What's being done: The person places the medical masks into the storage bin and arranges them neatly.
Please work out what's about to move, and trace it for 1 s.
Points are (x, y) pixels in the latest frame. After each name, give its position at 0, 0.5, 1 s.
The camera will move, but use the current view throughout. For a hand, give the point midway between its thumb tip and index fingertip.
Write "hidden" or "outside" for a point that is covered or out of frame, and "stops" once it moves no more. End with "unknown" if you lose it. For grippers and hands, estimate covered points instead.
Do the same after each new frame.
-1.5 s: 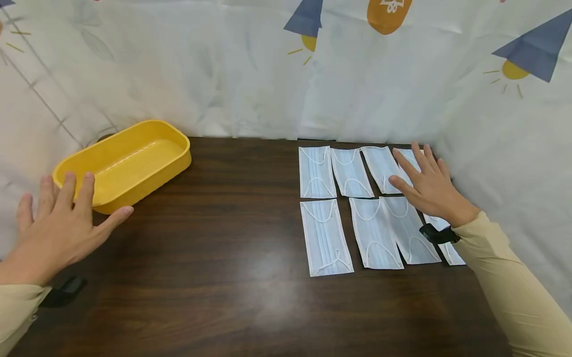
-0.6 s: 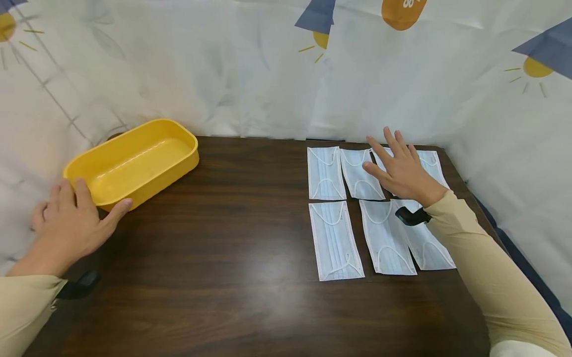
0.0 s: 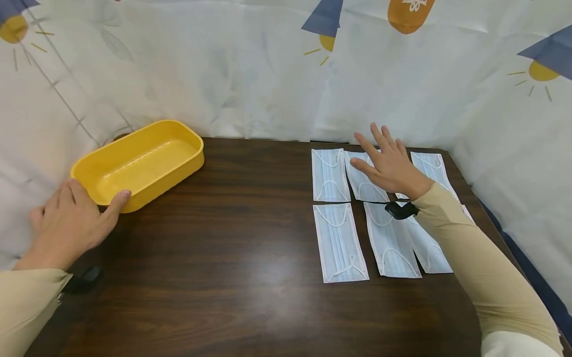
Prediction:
left hand: (82, 195) (74, 200) (67, 190)

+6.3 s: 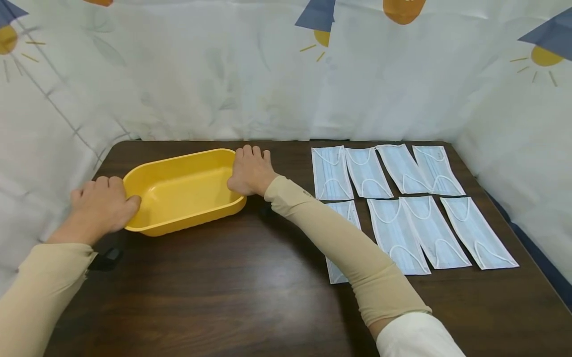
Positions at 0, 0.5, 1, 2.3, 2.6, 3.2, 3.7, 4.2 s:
yellow plastic storage bin: (184, 191) (189, 193) (192, 194) (202, 199) (204, 200) (209, 202) (214, 203) (220, 205)
left hand: (109, 193) (113, 193) (118, 194) (131, 195) (133, 197) (139, 197) (144, 197) (152, 198)
right hand: (228, 171) (233, 174) (238, 177) (249, 183) (251, 184) (256, 186) (261, 187) (267, 194)

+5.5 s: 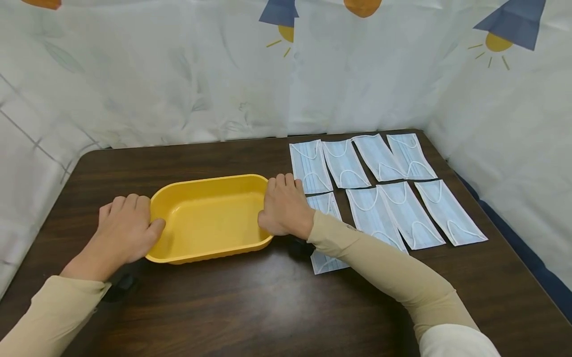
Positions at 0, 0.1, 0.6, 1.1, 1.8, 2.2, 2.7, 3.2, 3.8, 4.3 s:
light blue medical mask: (325, 253) (325, 253) (325, 253) (325, 253) (325, 253) (325, 253) (325, 253) (325, 253) (325, 253) (336, 230)
right hand: (262, 204) (263, 205) (265, 207) (264, 205) (263, 203) (261, 189) (289, 180) (314, 181) (326, 193) (328, 202)

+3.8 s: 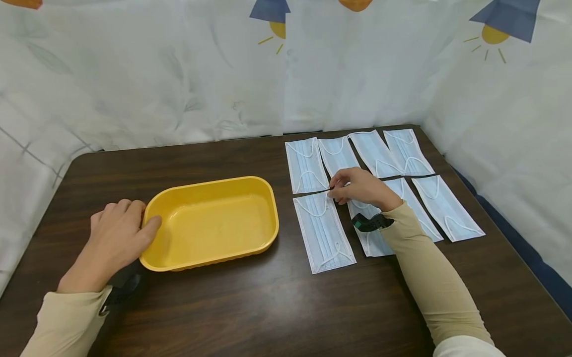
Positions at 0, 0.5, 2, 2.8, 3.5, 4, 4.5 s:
right hand: (322, 191) (324, 201) (324, 209) (317, 209) (317, 215) (313, 208) (314, 214)

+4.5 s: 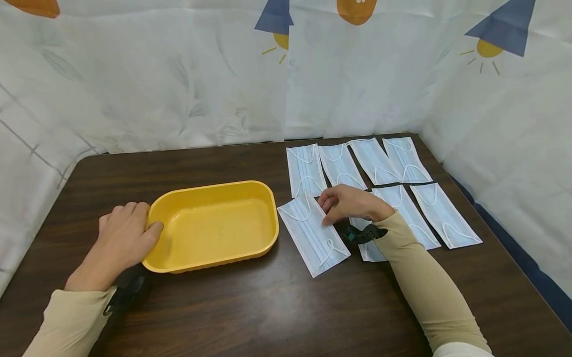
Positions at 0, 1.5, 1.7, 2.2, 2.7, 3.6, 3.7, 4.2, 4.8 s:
light blue medical mask: (314, 234) (314, 229) (314, 229) (314, 225) (314, 223) (315, 216) (315, 215) (318, 209) (317, 202)
right hand: (314, 218) (311, 214) (310, 213) (311, 208) (312, 205) (316, 197) (317, 196) (321, 193) (321, 187)

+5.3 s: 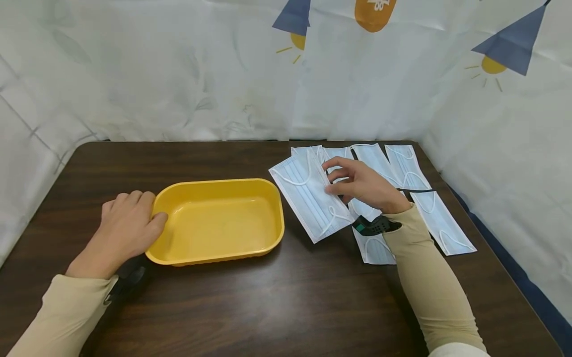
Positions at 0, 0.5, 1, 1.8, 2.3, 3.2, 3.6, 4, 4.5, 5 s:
light blue medical mask: (311, 196) (295, 187) (278, 185) (258, 176) (251, 174) (234, 180) (227, 187) (222, 199) (219, 210) (220, 215)
right hand: (316, 181) (299, 173) (282, 170) (263, 163) (255, 161) (238, 166) (230, 173) (223, 184) (215, 194) (215, 200)

